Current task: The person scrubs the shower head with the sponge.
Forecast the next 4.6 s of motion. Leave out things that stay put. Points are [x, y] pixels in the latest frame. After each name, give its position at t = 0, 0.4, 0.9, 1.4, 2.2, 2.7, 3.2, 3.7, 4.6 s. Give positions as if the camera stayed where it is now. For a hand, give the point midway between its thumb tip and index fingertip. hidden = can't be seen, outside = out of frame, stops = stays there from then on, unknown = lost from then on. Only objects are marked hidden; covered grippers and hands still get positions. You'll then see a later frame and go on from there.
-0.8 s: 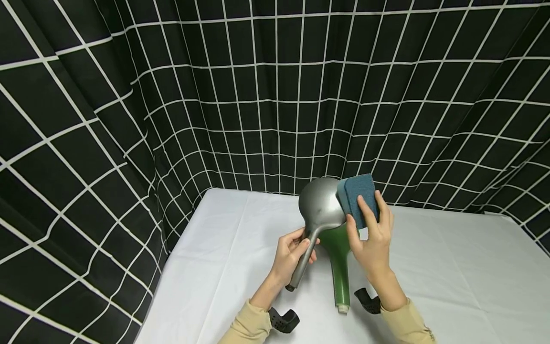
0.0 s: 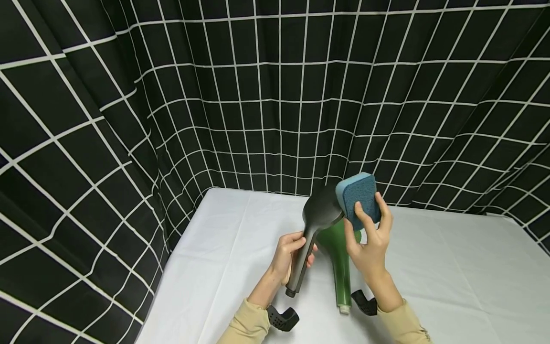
metallic gray shower head: [315, 222] [308, 249] [318, 226] [309, 250] [310, 219] [324, 230] stops
blue sponge: [358, 200] [324, 224] [357, 194] [331, 227] [349, 209] [365, 196] [365, 200] [370, 201] [370, 210]
right hand: [355, 214] [329, 239] [364, 200] [340, 239] [362, 217] [380, 200] [382, 200] [383, 201] [387, 207]

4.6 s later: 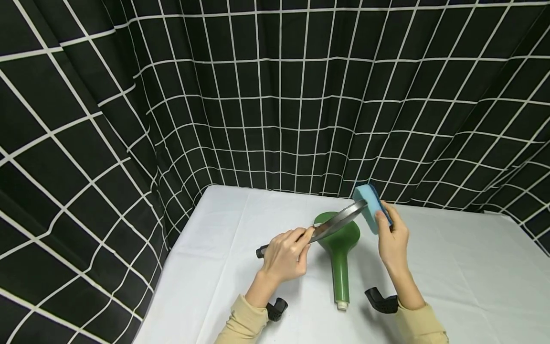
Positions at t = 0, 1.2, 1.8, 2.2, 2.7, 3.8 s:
metallic gray shower head: [325, 230] [319, 230] [324, 230] [307, 242] [322, 223] [312, 250]
blue sponge: [370, 207] [350, 213] [362, 202] [324, 231] [361, 207] [324, 217]
left hand: [316, 237] [313, 237] [315, 239] [316, 241] [323, 242] [325, 247]
right hand: [386, 205] [351, 223] [359, 215] [332, 241] [363, 218] [330, 227]

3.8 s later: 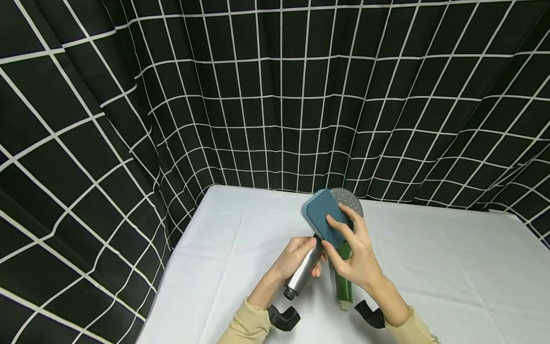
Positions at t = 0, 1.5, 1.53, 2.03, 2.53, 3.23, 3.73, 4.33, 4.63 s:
metallic gray shower head: [315, 250] [320, 229] [320, 228] [327, 231] [329, 234] [310, 214] [313, 208] [301, 210] [311, 209]
blue sponge: [326, 217] [343, 214] [343, 217] [364, 201] [361, 197] [306, 256] [311, 245] [300, 291] [310, 247]
left hand: [327, 247] [325, 244] [324, 243] [327, 245] [330, 247] [309, 230] [312, 227] [302, 228] [314, 233]
right hand: [333, 227] [348, 223] [347, 226] [365, 210] [362, 205] [313, 269] [316, 257] [309, 302] [317, 260]

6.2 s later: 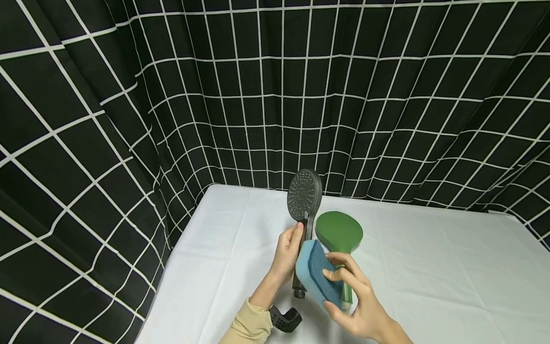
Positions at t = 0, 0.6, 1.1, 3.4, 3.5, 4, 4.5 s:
metallic gray shower head: [306, 215] [307, 214] [312, 213] hidden [311, 249] [301, 217] [306, 248]
blue sponge: [318, 272] [313, 255] [312, 253] [313, 245] [321, 223] [295, 292] [322, 222]
right hand: [327, 284] [319, 271] [317, 270] [320, 259] [327, 239] [306, 302] [325, 240]

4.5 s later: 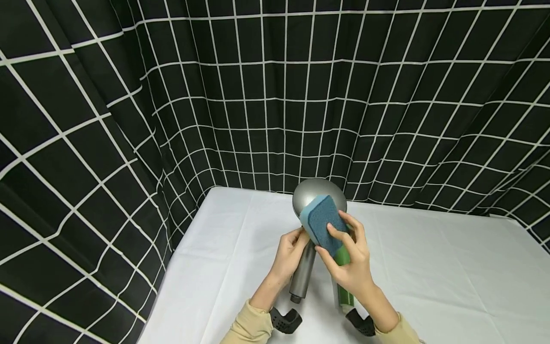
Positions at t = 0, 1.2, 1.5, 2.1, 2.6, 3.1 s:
metallic gray shower head: [308, 250] [312, 210] [299, 215] [299, 217] [285, 215] [291, 237]
blue sponge: [324, 225] [314, 246] [304, 290] [312, 254] [318, 288] [380, 260]
left hand: [319, 234] [313, 235] [305, 222] [300, 235] [296, 229] [299, 245]
right hand: [327, 242] [321, 263] [313, 304] [319, 268] [329, 296] [385, 262]

